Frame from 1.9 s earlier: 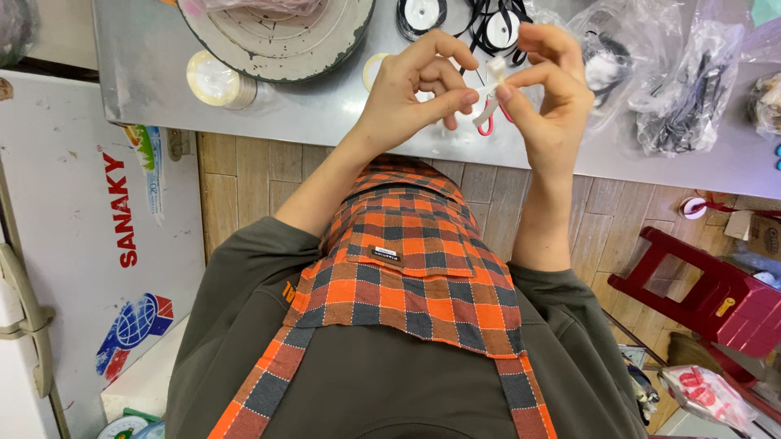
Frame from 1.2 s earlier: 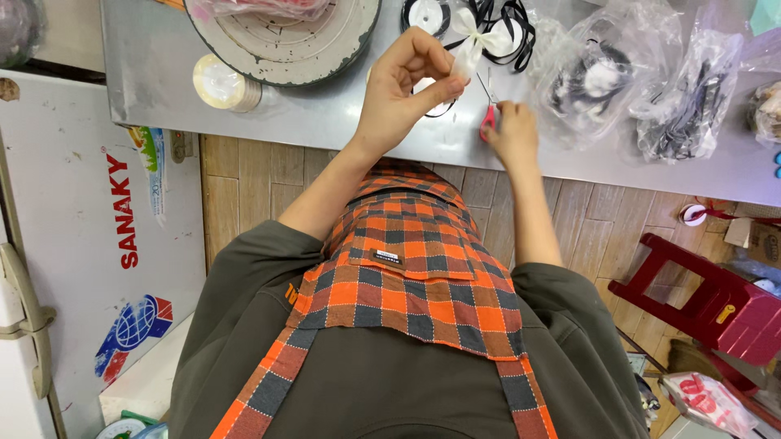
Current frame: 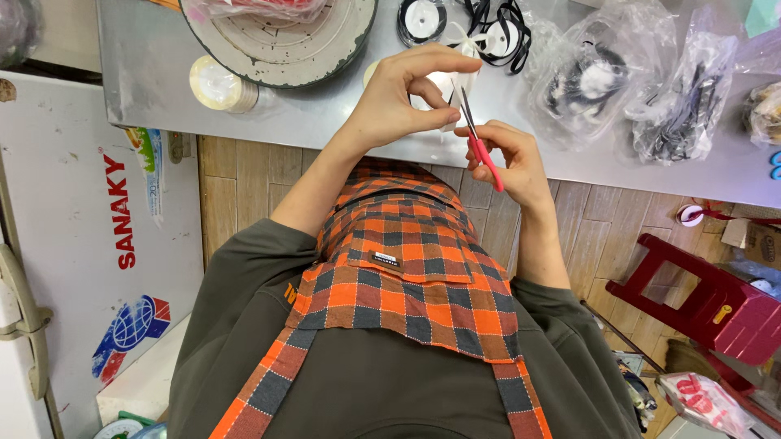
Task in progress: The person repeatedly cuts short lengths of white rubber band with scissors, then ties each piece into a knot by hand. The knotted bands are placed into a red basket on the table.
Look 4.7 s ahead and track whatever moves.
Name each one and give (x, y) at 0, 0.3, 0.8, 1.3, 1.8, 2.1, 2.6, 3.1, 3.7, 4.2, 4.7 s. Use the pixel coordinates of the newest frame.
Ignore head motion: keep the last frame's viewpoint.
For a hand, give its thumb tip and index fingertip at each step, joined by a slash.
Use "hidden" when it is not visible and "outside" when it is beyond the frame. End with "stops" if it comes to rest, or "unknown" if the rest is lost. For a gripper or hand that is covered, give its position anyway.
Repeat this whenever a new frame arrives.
red-handled scissors: (476, 140) (473, 140) (473, 135) (493, 121) stops
white ribbon piece: (467, 46) (466, 52) (366, 30) hidden hidden hidden hidden hidden hidden hidden hidden
white ribbon piece: hidden hidden (375, 116) (375, 116) (467, 81) (454, 130) (479, 102) (519, 104) (509, 121) (483, 118) (496, 106)
left hand: (449, 115)/(470, 69) (449, 119)/(471, 72) (365, 41)/(352, 34) (388, 74)/(368, 11) (429, 56)/(445, 71) (441, 84)/(429, 107) (453, 88)/(441, 101) (453, 115)/(453, 120) (448, 110)/(444, 118) (464, 117)/(469, 118) (486, 108)/(494, 89)
right hand: (469, 176)/(460, 133) (468, 176)/(459, 141) (467, 161)/(476, 123) (494, 133)/(502, 114) (471, 93)/(474, 89) (517, 101)/(522, 63) (510, 115)/(500, 119) (575, 116)/(568, 125) (584, 132)/(561, 138) (525, 133)/(528, 129) (515, 112)/(510, 103)

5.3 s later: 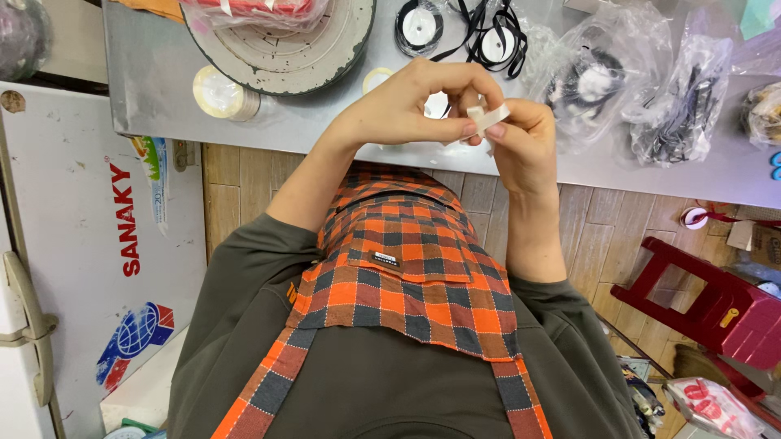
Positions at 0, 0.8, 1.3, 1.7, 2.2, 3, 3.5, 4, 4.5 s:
white ribbon piece: (487, 119) (493, 120) (516, 106) (488, 93) (477, 93) (490, 104) (530, 100) (499, 117) (483, 126)
left hand: (474, 130)/(495, 109) (484, 115)/(469, 79) (497, 113)/(483, 88) (474, 89)/(473, 79) (491, 109)/(472, 45) (482, 103)/(472, 55) (475, 135)/(499, 60) (483, 104)/(490, 73) (480, 104)/(482, 86)
right hand: (494, 127)/(481, 120) (529, 115)/(508, 117) (520, 102)/(539, 104) (520, 108)/(532, 106) (542, 102)/(549, 102) (485, 108)/(493, 104) (534, 106)/(540, 104) (492, 120)/(508, 117) (472, 127)/(491, 125)

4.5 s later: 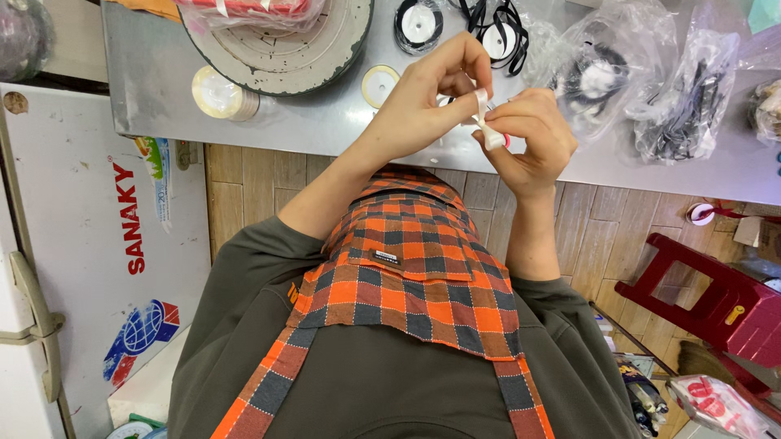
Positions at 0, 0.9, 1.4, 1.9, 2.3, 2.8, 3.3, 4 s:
white ribbon piece: (483, 122) (490, 106) (499, 124) (500, 117) (507, 115) (503, 119) (496, 107) (493, 104)
left hand: (480, 100)/(482, 82) (480, 81)/(480, 67) (483, 102)/(485, 92) (475, 103)/(469, 100) (488, 129)/(475, 73) (470, 114)/(494, 80) (476, 96)/(471, 94) (474, 90)/(478, 75)
right hand: (472, 124)/(491, 121) (514, 109)/(518, 103) (531, 114)/(529, 107) (534, 111)/(560, 110) (541, 102)/(566, 116) (526, 104)/(563, 119) (512, 100)/(553, 110) (519, 102)/(540, 130)

